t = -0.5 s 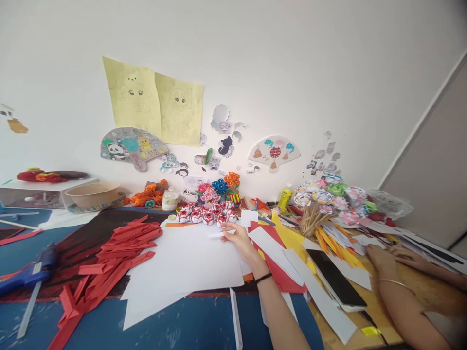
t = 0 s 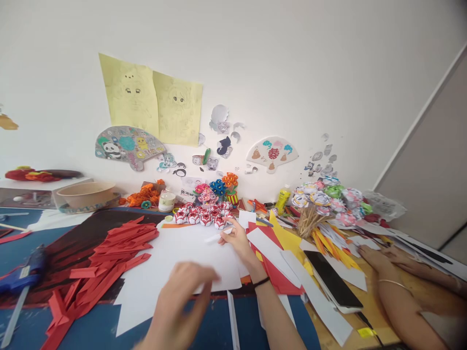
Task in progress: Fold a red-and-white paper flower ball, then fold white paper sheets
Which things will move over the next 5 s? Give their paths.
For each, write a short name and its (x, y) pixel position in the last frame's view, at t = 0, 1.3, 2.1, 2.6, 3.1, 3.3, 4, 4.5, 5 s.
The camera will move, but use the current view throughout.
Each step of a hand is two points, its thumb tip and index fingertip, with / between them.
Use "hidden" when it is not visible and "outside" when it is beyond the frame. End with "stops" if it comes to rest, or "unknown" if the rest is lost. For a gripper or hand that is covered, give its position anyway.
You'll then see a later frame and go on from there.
folded white paper strip: (214, 238) (209, 238) (209, 242) (242, 246) (204, 253) (204, 253) (221, 238) (214, 240) (228, 247)
folded white paper strip: (233, 321) (233, 321) (233, 321) (233, 321) (233, 320) (232, 316) (216, 246) (211, 243) (225, 250)
right hand: (221, 231)/(224, 218) (214, 233)/(209, 240) (215, 234)/(215, 242) (246, 217)/(244, 222) (210, 238)/(208, 243) (211, 242)/(207, 246) (229, 229)/(225, 232) (225, 228)/(221, 232) (240, 225)/(241, 223)

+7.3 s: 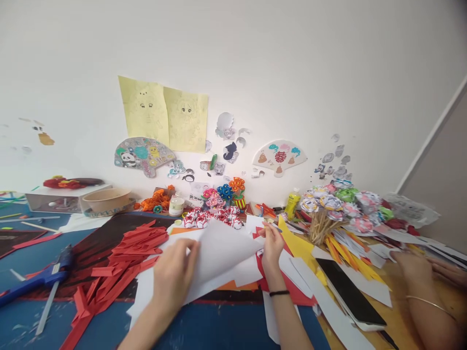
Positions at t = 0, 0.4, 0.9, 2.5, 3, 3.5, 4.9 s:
white paper sheet: (219, 253) (175, 226) (196, 247) (210, 268) (211, 255) stops
left hand: (195, 247)/(195, 249) (148, 208)/(148, 208) (160, 209)/(159, 209) (182, 236)/(178, 242) (204, 277)/(223, 269) (211, 289)/(224, 266) (204, 276)/(216, 255)
right hand: (267, 228)/(263, 224) (250, 229)/(246, 228) (235, 241)/(222, 239) (250, 242)/(242, 234) (236, 281)/(227, 266) (238, 287)/(221, 267) (232, 282)/(221, 268)

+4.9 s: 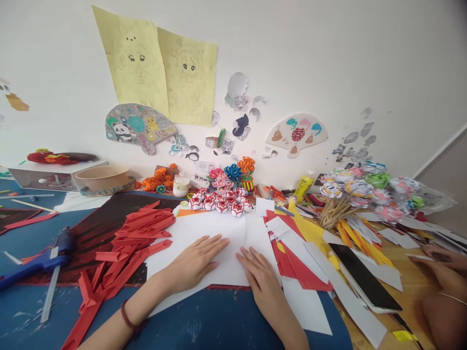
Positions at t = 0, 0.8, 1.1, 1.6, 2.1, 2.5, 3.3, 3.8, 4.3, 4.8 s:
white paper sheet: (230, 248) (230, 246) (231, 244) (221, 244) (220, 245) (220, 247) (223, 249) (228, 249) stops
left hand: (219, 264)/(231, 243) (218, 264)/(231, 244) (217, 261)/(230, 241) (185, 267)/(197, 259) (177, 272)/(190, 261) (173, 273)/(190, 259) (151, 273)/(180, 251) (211, 306)/(232, 283) (205, 303)/(207, 276) (186, 306)/(184, 277)
right hand: (248, 269)/(235, 254) (246, 268)/(236, 251) (245, 268)/(236, 251) (243, 268)/(235, 252) (244, 268)/(236, 254) (245, 267)/(236, 254) (249, 270)/(238, 256) (248, 269)/(237, 255) (238, 269)/(235, 256) (242, 270)/(236, 256)

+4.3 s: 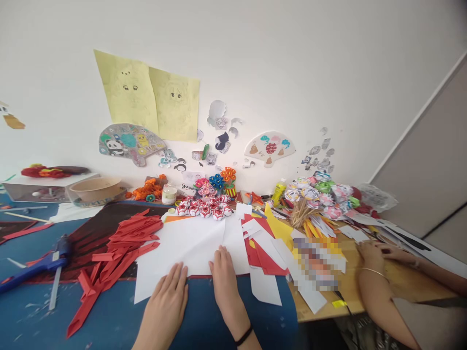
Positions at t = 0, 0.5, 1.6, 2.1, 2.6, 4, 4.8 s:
left hand: (185, 287)/(188, 267) (170, 289)/(170, 269) (162, 292)/(177, 266) (164, 288)/(175, 264) (191, 261)/(191, 254) (217, 235)/(223, 227) (222, 230)/(226, 225)

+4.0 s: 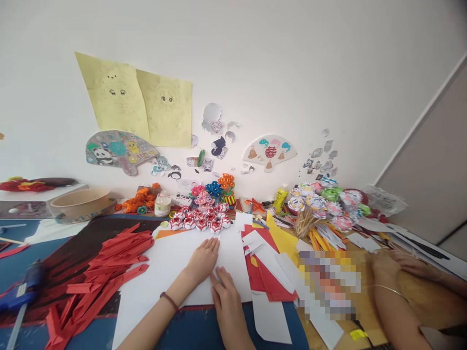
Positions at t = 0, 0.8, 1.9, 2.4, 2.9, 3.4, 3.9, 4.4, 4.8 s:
white paper sheet: (203, 267) (203, 267) (205, 267) (201, 270) (201, 271) (204, 270) (220, 292) (227, 277) (223, 272)
left hand: (214, 253)/(221, 243) (220, 247)/(224, 240) (204, 263)/(212, 254) (131, 328)/(154, 300) (160, 283)/(167, 275) (197, 253)/(193, 254) (205, 251)/(201, 255) (213, 248)/(216, 253) (192, 249)/(192, 256)
right hand: (216, 288)/(210, 271) (217, 288)/(209, 272) (217, 286)/(210, 273) (227, 295)/(213, 272) (229, 288)/(219, 271) (226, 290)/(214, 281) (264, 247)/(262, 232) (218, 249)/(216, 251) (230, 246)/(224, 250)

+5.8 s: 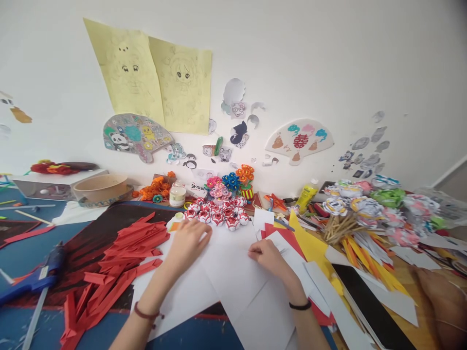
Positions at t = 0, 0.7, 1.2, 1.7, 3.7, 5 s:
white paper sheet: (247, 284) (242, 284) (233, 279) (231, 270) hidden (210, 270)
left hand: (209, 233)/(209, 234) (217, 243)/(215, 251) (201, 237)/(202, 243) (191, 226)/(190, 232) unknown
right hand: (252, 254)/(249, 260) (227, 250)/(225, 258) (249, 253)/(251, 261) (284, 250)/(270, 249) unknown

